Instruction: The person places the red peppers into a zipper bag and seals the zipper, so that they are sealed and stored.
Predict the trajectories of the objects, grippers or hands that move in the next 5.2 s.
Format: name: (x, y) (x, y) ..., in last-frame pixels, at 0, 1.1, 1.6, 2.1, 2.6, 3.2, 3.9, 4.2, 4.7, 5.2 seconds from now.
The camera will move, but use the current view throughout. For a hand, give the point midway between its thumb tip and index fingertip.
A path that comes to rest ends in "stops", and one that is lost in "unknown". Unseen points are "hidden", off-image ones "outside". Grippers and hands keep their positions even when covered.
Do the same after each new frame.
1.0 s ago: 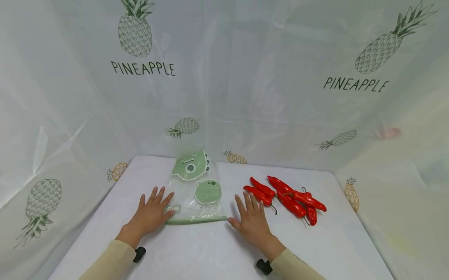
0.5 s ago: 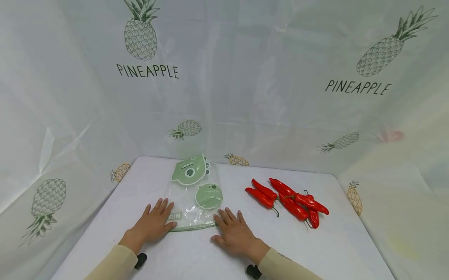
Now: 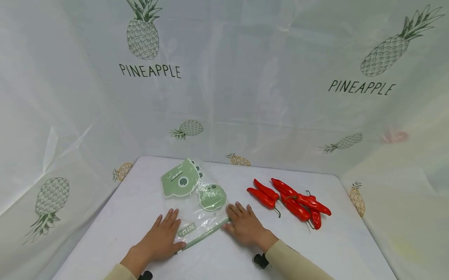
clear zipper bag with green dinosaur print: (194, 201) (193, 210) stops
left hand: (181, 237) (207, 239) (210, 235) (207, 233) (226, 217) (236, 215) (233, 216) (231, 215) stops
right hand: (225, 221) (228, 211) unknown

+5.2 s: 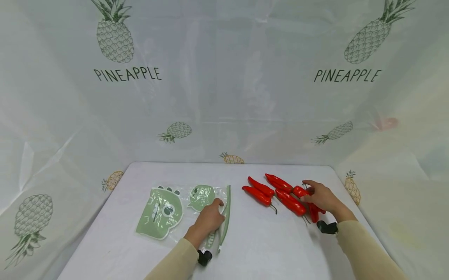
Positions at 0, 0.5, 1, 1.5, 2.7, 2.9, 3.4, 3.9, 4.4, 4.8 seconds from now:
clear zipper bag with green dinosaur print: (185, 215) (185, 215) (184, 215) (184, 214) (185, 214) (185, 214) (189, 214) (192, 213) (195, 207) (194, 204)
red pepper: (305, 196) (305, 197) (304, 193) (303, 191) (276, 196) (270, 198) (245, 202) (227, 210) (226, 213) (225, 214)
left hand: (224, 214) (224, 214) (221, 210) (219, 206) (219, 205) (219, 205) (224, 207) (225, 205) (217, 195) (211, 190)
right hand: (305, 194) (306, 197) (305, 189) (306, 184) (280, 189) (273, 190) (248, 192) (229, 199) (228, 204) (226, 208)

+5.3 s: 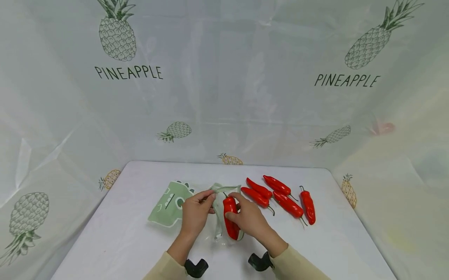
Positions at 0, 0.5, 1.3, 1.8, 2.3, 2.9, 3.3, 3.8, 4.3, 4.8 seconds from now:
red pepper: (231, 216) (224, 204) (196, 224) (195, 227) hidden hidden hidden hidden hidden hidden
left hand: (215, 196) (222, 206) (208, 195) (211, 197) (213, 198) (217, 202) stops
right hand: (228, 208) (225, 194) (222, 194) (236, 188) (262, 184) (301, 184) (315, 189) (318, 194) (314, 197) (312, 199)

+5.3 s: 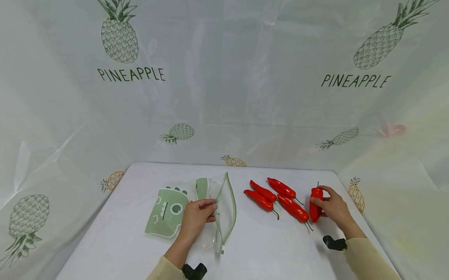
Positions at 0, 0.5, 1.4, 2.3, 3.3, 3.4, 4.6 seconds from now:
clear zipper bag with green dinosaur print: (190, 212) (190, 212) (189, 211) (188, 211) (197, 214) (198, 214) (199, 209)
red pepper: (316, 204) (310, 201) (282, 200) (241, 210) (232, 213) (232, 211) (227, 209)
left hand: (216, 206) (217, 205) (216, 204) (219, 203) (228, 209) (228, 208) (221, 198)
right hand: (320, 195) (316, 191) (287, 190) (242, 197) (233, 198) (234, 197) (228, 196)

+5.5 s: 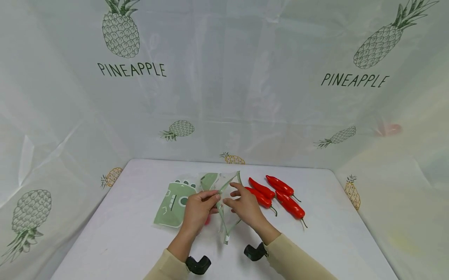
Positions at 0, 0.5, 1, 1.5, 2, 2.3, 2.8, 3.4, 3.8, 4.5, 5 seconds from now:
red pepper: (290, 205) (290, 205) (290, 205) (290, 205) (286, 204) (288, 205) (288, 201) (283, 194) (274, 194) (264, 193) (255, 195)
right hand: (227, 194) (235, 193) (268, 190) (295, 193) (292, 202) (292, 204) (292, 202) (288, 191) (281, 190) (270, 190) (261, 191)

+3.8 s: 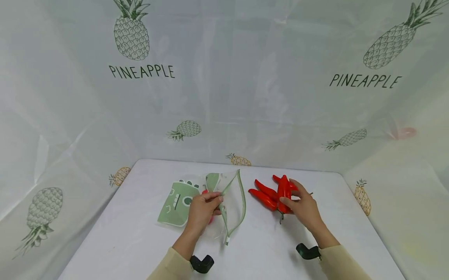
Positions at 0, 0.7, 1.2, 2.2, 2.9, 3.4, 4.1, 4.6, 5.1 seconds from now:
red pepper: (284, 195) (274, 194) (265, 196) (238, 200) (232, 198) (230, 201) (219, 214) (220, 217) (220, 218)
right hand: (288, 192) (277, 191) (268, 193) (240, 198) (234, 195) (232, 197) (237, 198) (256, 191) (279, 184)

